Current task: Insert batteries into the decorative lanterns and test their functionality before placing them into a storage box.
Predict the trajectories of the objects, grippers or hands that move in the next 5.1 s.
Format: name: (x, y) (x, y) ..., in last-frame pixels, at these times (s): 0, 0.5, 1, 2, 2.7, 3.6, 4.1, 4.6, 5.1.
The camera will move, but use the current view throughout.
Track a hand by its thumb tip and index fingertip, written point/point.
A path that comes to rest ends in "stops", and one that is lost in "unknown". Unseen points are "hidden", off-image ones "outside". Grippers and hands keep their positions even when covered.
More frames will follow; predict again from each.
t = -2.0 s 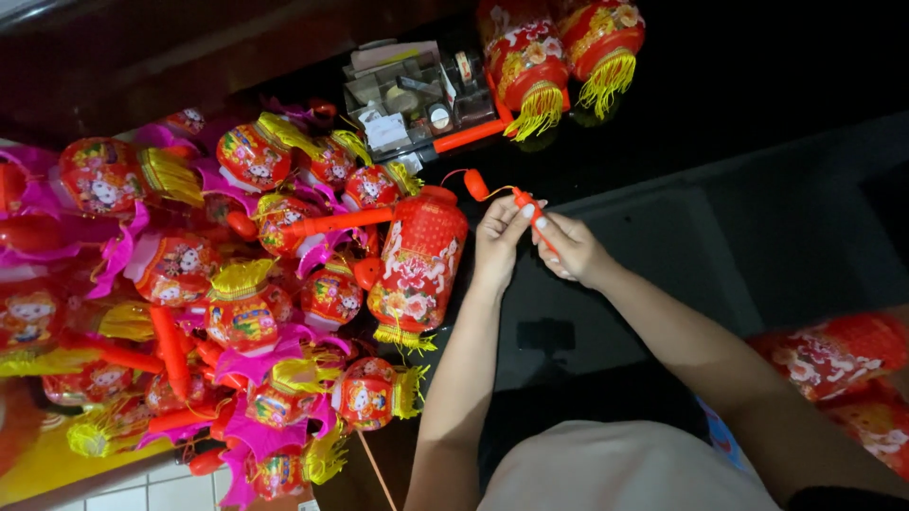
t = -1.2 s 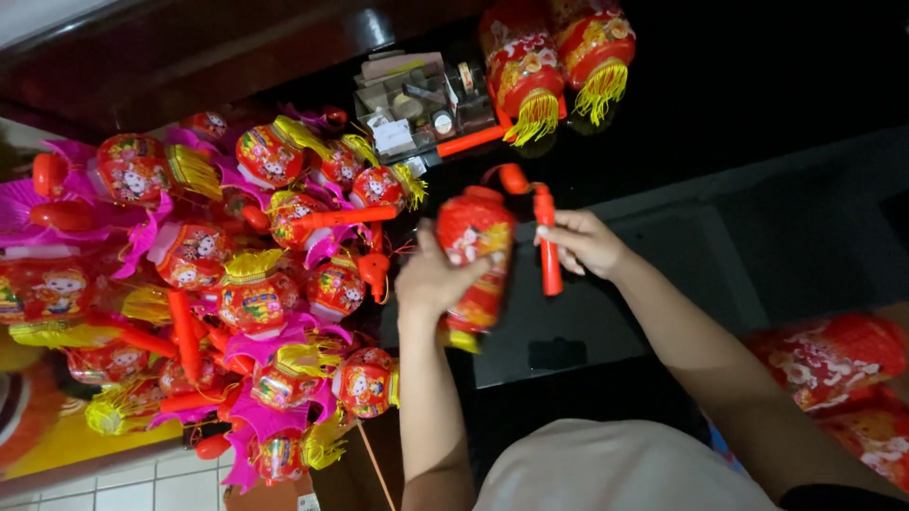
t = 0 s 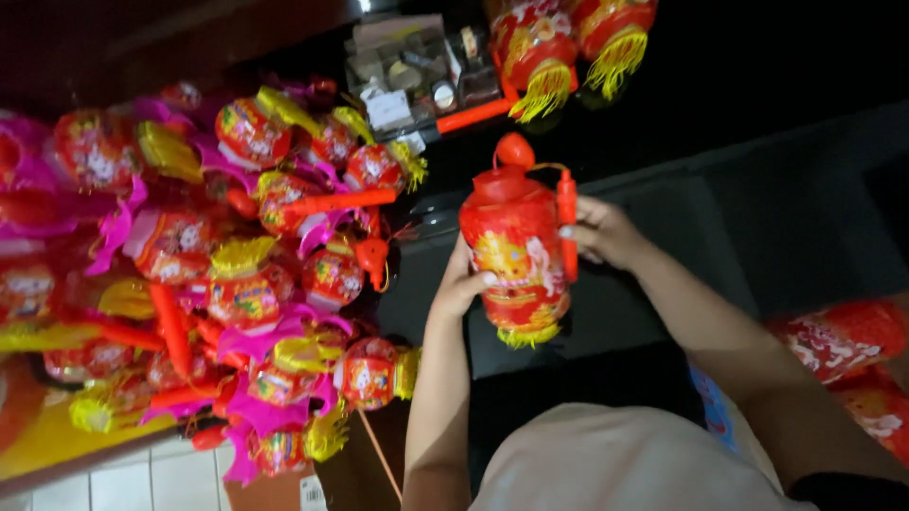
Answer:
red cylindrical lantern with yellow tassel: (516, 253) (538, 277) (553, 290) (525, 227) (513, 225) (507, 211) (509, 209) (488, 213) (459, 245)
red plastic lantern handle tube: (568, 234) (598, 252) (613, 247) (589, 233) (570, 212) (564, 224) (573, 219) (576, 194) (573, 207)
left hand: (506, 279)/(487, 210) (529, 335)/(503, 231) (544, 332)/(549, 343) (471, 218)/(523, 216) (486, 232)/(479, 195) (458, 211)/(492, 202) (478, 227)/(461, 189) (446, 237)/(469, 213) (482, 260)/(420, 224)
right hand: (560, 232)/(550, 215) (582, 270)/(579, 255) (633, 300)/(611, 279) (592, 191)/(567, 204) (558, 196)/(550, 195) (554, 207)/(535, 186) (557, 216)/(547, 170) (577, 175)/(551, 187) (568, 188)/(547, 187)

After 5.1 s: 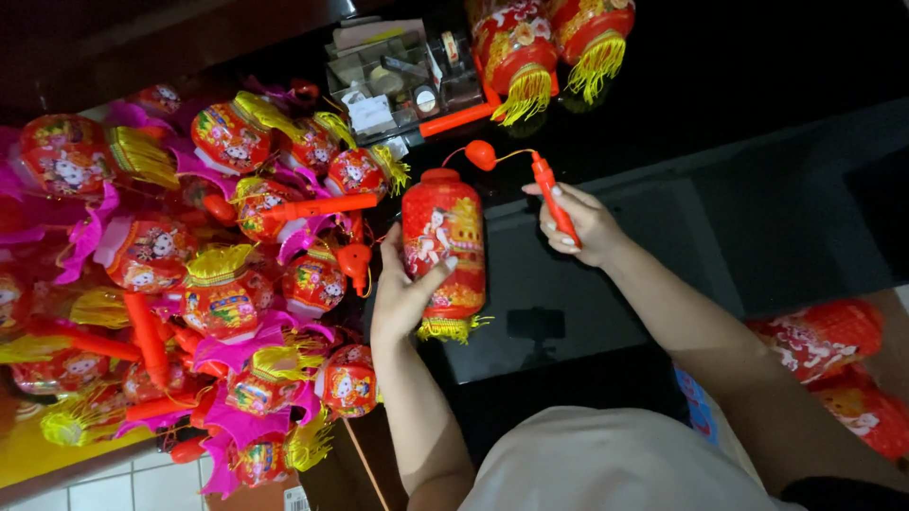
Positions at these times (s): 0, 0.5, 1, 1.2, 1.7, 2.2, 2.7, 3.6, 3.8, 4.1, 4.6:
red cylindrical lantern with yellow tassel: (445, 248) (401, 235) stops
red plastic lantern handle tube: (558, 210) (556, 206) (547, 210) (539, 207) (536, 207) (537, 202) stops
left hand: (465, 263)/(405, 228) (541, 205)/(518, 190) (521, 194)/(521, 173) (504, 187)/(507, 173) (494, 189)/(496, 177) (493, 189)/(491, 182) (497, 190)/(497, 181) (494, 190)/(499, 175) (493, 189)/(498, 176) (489, 187)/(494, 181) (486, 183)/(497, 164)
right hand: (553, 191)/(532, 190) (549, 207)/(534, 177) (543, 209)/(531, 208) (537, 204)/(537, 229) (539, 218)/(544, 219) (541, 214)/(555, 207) (557, 196)/(560, 223) (542, 208)/(556, 219) (542, 211)/(554, 206) (538, 216)/(551, 203) (536, 210)/(537, 202)

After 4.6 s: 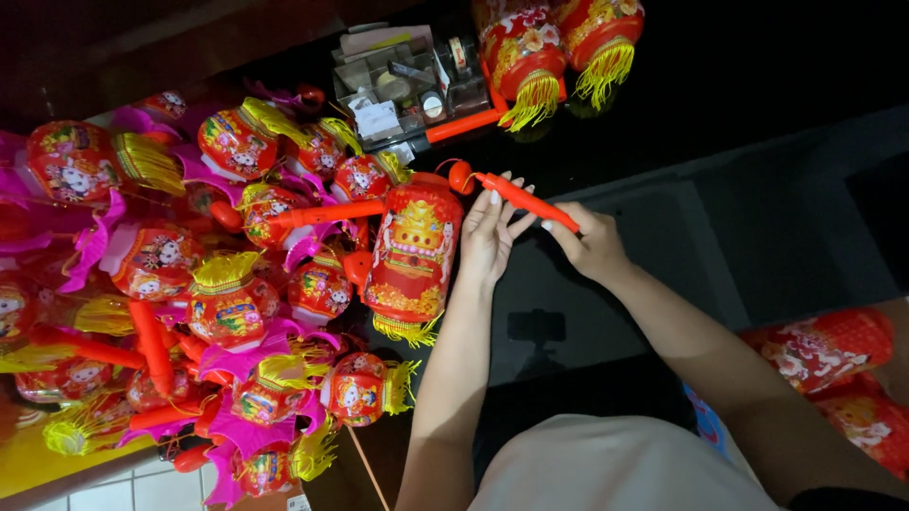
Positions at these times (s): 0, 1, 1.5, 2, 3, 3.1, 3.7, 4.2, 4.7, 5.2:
red plastic lantern handle tube: (543, 209) (508, 273) (513, 191) (530, 207) (544, 164) (532, 160) (563, 163) (565, 216) (554, 217) (548, 216)
pair of blue and white batteries: hidden (495, 216) (502, 229) (514, 224) (534, 174) (532, 172) (524, 157) stops
left hand: (496, 193)/(508, 174) (480, 192)/(497, 193) (486, 193)/(512, 189) (494, 188)/(524, 184) (504, 198)/(501, 207) (512, 199)/(507, 206) (511, 198)/(508, 180) (495, 192)/(497, 193) (499, 191)/(500, 191) (503, 193)/(503, 180)
right hand: (546, 221)/(547, 212) (516, 281)/(506, 279) (511, 183)/(519, 170) (516, 215)/(530, 189) (530, 172)/(540, 159) (524, 168)/(530, 156) (554, 144)/(553, 146) (549, 222)/(561, 208) (547, 219)/(552, 211) (545, 223)/(553, 212)

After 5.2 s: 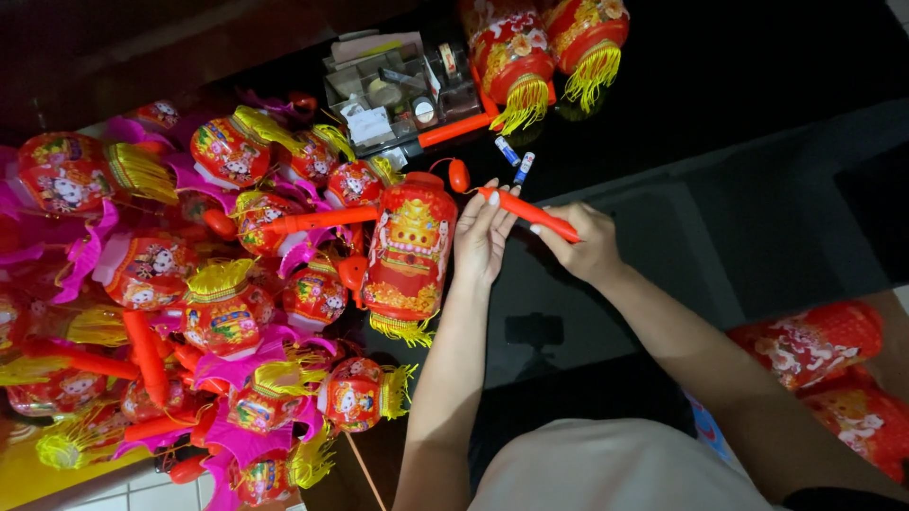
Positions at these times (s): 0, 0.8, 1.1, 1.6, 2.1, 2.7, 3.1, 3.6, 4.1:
right hand: (539, 225)/(546, 214) (534, 230)/(537, 228) (535, 230)/(545, 217) (533, 230)/(540, 215) (528, 235)/(539, 218) (533, 235)/(542, 224) (532, 233)/(530, 224) (532, 223)/(534, 220) (530, 230)/(543, 218)

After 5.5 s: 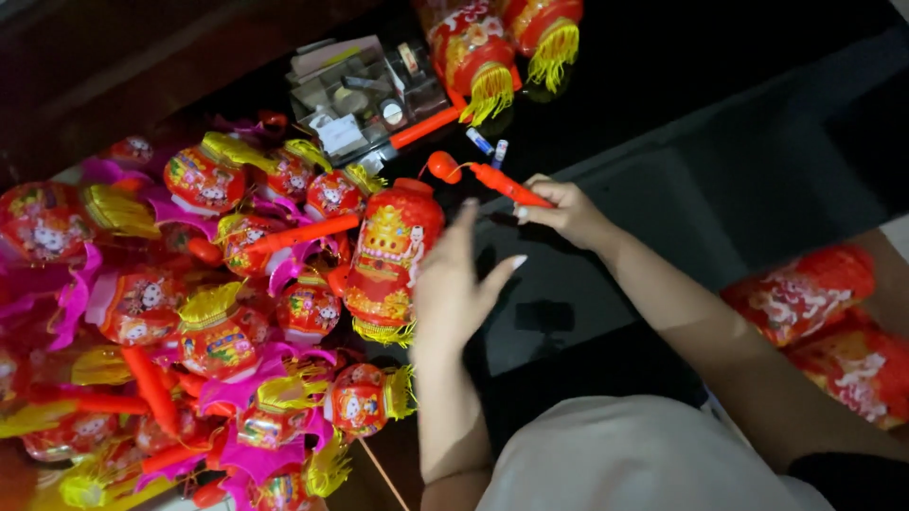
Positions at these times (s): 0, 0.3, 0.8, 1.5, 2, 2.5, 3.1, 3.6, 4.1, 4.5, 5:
red cylindrical lantern with yellow tassel: (393, 255) (425, 212) (581, 216) outside outside (884, 332) (906, 336) (851, 326) stops
red plastic lantern handle tube: (517, 192) (556, 168) (702, 201) (899, 305) outside outside (877, 371) stops
red cylindrical lantern with yellow tassel: (540, 17) (540, 17) (540, 17) (540, 17) (540, 17) (540, 17) (540, 17) (540, 17) (608, 30) (593, 2) (665, 26)
left hand: (523, 262)/(473, 198) (463, 258)/(380, 201) (609, 277)/(563, 205) outside outside (865, 366)/(883, 322) (870, 378)/(896, 308) (741, 214)/(746, 162) (481, 149)/(470, 138) (473, 141)/(467, 134) (450, 149)/(440, 142)
right hand: (516, 216)/(526, 218) (558, 186)/(552, 190) (674, 235)/(694, 172) outside outside (881, 367)/(908, 362) outside (904, 225)/outside (606, 21)/(639, 1) outside (696, 44)/(685, 13)

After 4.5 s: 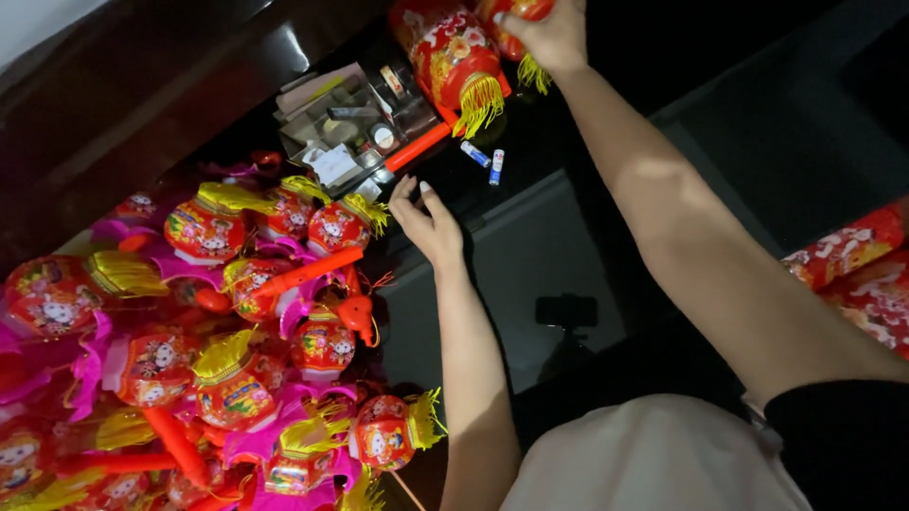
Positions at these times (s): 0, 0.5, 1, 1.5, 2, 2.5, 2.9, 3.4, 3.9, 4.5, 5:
red cylindrical lantern with yellow tassel: (517, 17) (591, 39) (595, 102) (508, 310) (434, 261) (447, 238) (444, 285) (455, 293) (469, 274) (432, 266) (401, 264)
left hand: (422, 189)/(414, 182) (400, 201)/(388, 196) (493, 230)/(453, 176) (501, 365)/(481, 232) (442, 277)/(439, 197) (418, 250)/(421, 209) (391, 274)/(369, 198) (402, 253)/(399, 206) (393, 246)/(394, 206) (385, 258)/(376, 215) (370, 256)/(380, 219)
right hand: (503, 16)/outside (625, 51)/(608, 19) (628, 160)/(622, 132) (538, 227)/(559, 146) (511, 170)/(473, 191) (484, 254)/(451, 199) (486, 260)/(459, 240) (466, 248)/(437, 235) (484, 230)/(456, 215) (467, 250)/(442, 226) (479, 277)/(424, 229)

